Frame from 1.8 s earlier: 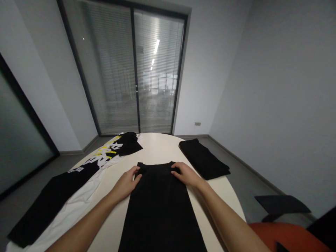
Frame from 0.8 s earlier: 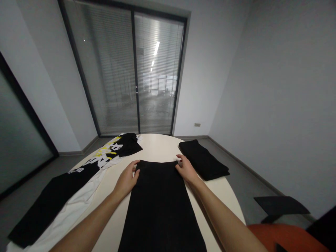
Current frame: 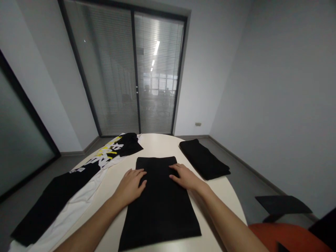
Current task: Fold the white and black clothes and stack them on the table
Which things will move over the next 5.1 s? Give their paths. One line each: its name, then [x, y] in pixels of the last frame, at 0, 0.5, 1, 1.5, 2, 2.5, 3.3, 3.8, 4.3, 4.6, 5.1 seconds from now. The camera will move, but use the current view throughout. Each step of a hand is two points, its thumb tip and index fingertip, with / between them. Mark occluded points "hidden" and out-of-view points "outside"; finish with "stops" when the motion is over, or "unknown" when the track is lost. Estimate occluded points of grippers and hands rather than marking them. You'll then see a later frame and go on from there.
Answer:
plain black shirt: [159, 193] [159, 180] [160, 170] [161, 165] [160, 177] [159, 191] [159, 190] [159, 191] [160, 194] stops
left hand: [145, 180]/[147, 174] [143, 188]/[150, 179] [152, 199]/[160, 181] [150, 196]/[155, 180] [149, 185]/[154, 180] [150, 188]/[155, 177] [144, 182]/[146, 171] [136, 175]/[137, 169] [139, 177]/[138, 166] [139, 172]/[138, 166] [138, 171]/[137, 166]
right hand: [170, 177]/[168, 168] [165, 183]/[161, 175] [164, 180]/[161, 169] [166, 175]/[163, 165] [162, 191]/[156, 175] [161, 190]/[157, 174] [168, 174]/[168, 165] [176, 168]/[178, 165] [175, 166]/[179, 162] [177, 167]/[178, 159] [177, 163]/[177, 159]

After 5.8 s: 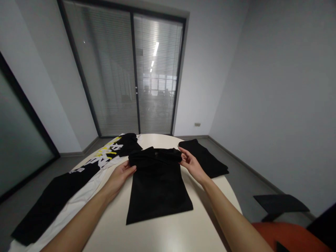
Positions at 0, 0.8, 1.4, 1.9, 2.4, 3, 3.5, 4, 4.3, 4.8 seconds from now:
plain black shirt: [158, 181] [159, 187] [159, 188] [158, 180] [158, 178] [159, 179] [155, 185] [154, 187] [156, 187] [164, 183]
left hand: [139, 166]/[139, 160] [142, 188]/[143, 180] [131, 197]/[134, 195] [137, 196]/[140, 187] [139, 191]/[137, 188] [142, 187]/[146, 183] [141, 199]/[151, 184] [148, 203]/[157, 182] [152, 193]/[156, 179] [156, 215]/[167, 192]
right hand: [178, 161]/[178, 149] [180, 181]/[176, 177] [186, 193]/[182, 187] [181, 189]/[174, 181] [179, 185]/[177, 181] [170, 177]/[174, 177] [161, 180]/[159, 166] [161, 182]/[159, 168] [161, 180]/[159, 171] [170, 177]/[168, 169]

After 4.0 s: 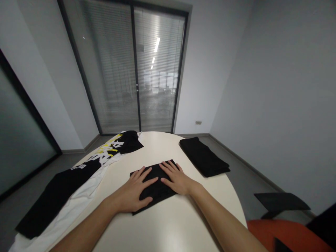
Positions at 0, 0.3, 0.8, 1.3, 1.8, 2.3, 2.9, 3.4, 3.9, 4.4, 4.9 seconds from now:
plain black shirt: [155, 184] [157, 184] [165, 180] [168, 180] [165, 183] [168, 185] [187, 163] [201, 150] [202, 153] stops
left hand: [149, 200]/[158, 179] [153, 190]/[157, 177] [157, 211]/[168, 189] [156, 189]/[162, 177] [158, 195]/[161, 176] [159, 198]/[165, 177] [149, 179]/[147, 167] [149, 179]/[147, 168] [149, 178]/[147, 167] [147, 176]/[146, 166] [116, 165]/[110, 160]
right hand: [162, 180]/[160, 165] [162, 178]/[160, 169] [171, 174]/[168, 167] [174, 170]/[174, 164] [169, 173]/[178, 175] [171, 168]/[177, 173] [186, 150]/[186, 147] [204, 138]/[204, 136] [207, 143]/[207, 140] [188, 149]/[192, 144] [174, 159]/[175, 157]

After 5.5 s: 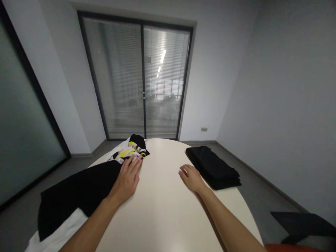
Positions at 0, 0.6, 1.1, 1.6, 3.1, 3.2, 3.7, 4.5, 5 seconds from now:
black shirt with white and yellow print: [108, 175] [126, 181] [146, 195] [148, 199] [151, 206] [151, 208] [157, 201] [152, 177] [155, 178]
left hand: [137, 174]/[143, 162] [149, 189]/[153, 179] [167, 208]/[172, 190] [153, 181]/[157, 172] [149, 178]/[153, 177] [143, 171]/[147, 170] [165, 200]/[167, 181] [138, 168]/[139, 165] [152, 190]/[152, 181]
right hand: [181, 171]/[180, 170] [180, 172]/[179, 169] [176, 174]/[178, 173] [159, 195]/[156, 192] [175, 185]/[167, 177] [172, 186]/[169, 182] [185, 161]/[179, 156] [193, 161]/[196, 148] [177, 191]/[177, 165]

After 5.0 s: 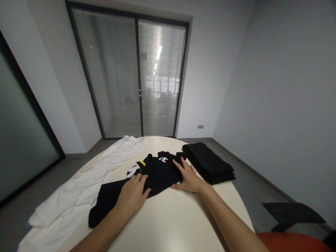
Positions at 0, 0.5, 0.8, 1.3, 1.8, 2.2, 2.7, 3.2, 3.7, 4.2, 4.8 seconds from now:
black shirt with white and yellow print: [151, 176] [150, 179] [151, 179] [150, 175] [154, 179] [150, 174] [153, 173] [155, 176] [155, 175] [157, 179] [159, 179]
left hand: [148, 188]/[149, 178] [144, 193]/[152, 190] [141, 192]/[148, 194] [141, 170]/[142, 171] [147, 189]/[150, 190] [128, 164]/[127, 161] [142, 182]/[144, 172] [141, 179]/[143, 176] [143, 188]/[145, 189] [148, 188]/[150, 191] [148, 183]/[151, 179]
right hand: [173, 187]/[174, 162] [180, 164]/[178, 164] [180, 171]/[178, 162] [175, 166]/[173, 165] [175, 171]/[173, 164] [176, 173]/[173, 172] [181, 161]/[179, 161] [173, 172]/[174, 163] [176, 163]/[174, 161] [172, 166]/[174, 159] [175, 169]/[175, 157]

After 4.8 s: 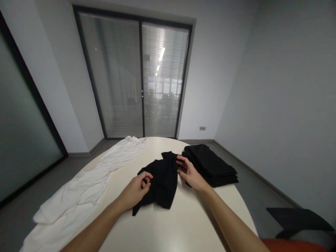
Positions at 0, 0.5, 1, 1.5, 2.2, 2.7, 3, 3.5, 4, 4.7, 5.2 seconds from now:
black shirt with white and yellow print: [162, 180] [160, 173] [163, 177] [169, 183] [169, 193] [170, 205] [170, 208] [169, 211] [164, 206] stops
left hand: [151, 184]/[153, 179] [150, 174]/[151, 172] [149, 183]/[154, 181] [143, 179]/[150, 172] [152, 187]/[151, 195] [153, 188]/[158, 183] [151, 181]/[154, 183] [147, 183]/[147, 184] [136, 173]/[134, 175] [137, 167]/[133, 164] [130, 178]/[131, 170]
right hand: [178, 170]/[177, 158] [170, 179]/[169, 177] [177, 162]/[178, 162] [196, 159]/[192, 161] [178, 179]/[175, 176] [177, 176]/[174, 167] [179, 172]/[176, 173] [179, 175]/[185, 162] [187, 162]/[184, 158] [184, 165]/[183, 159] [189, 159]/[188, 158]

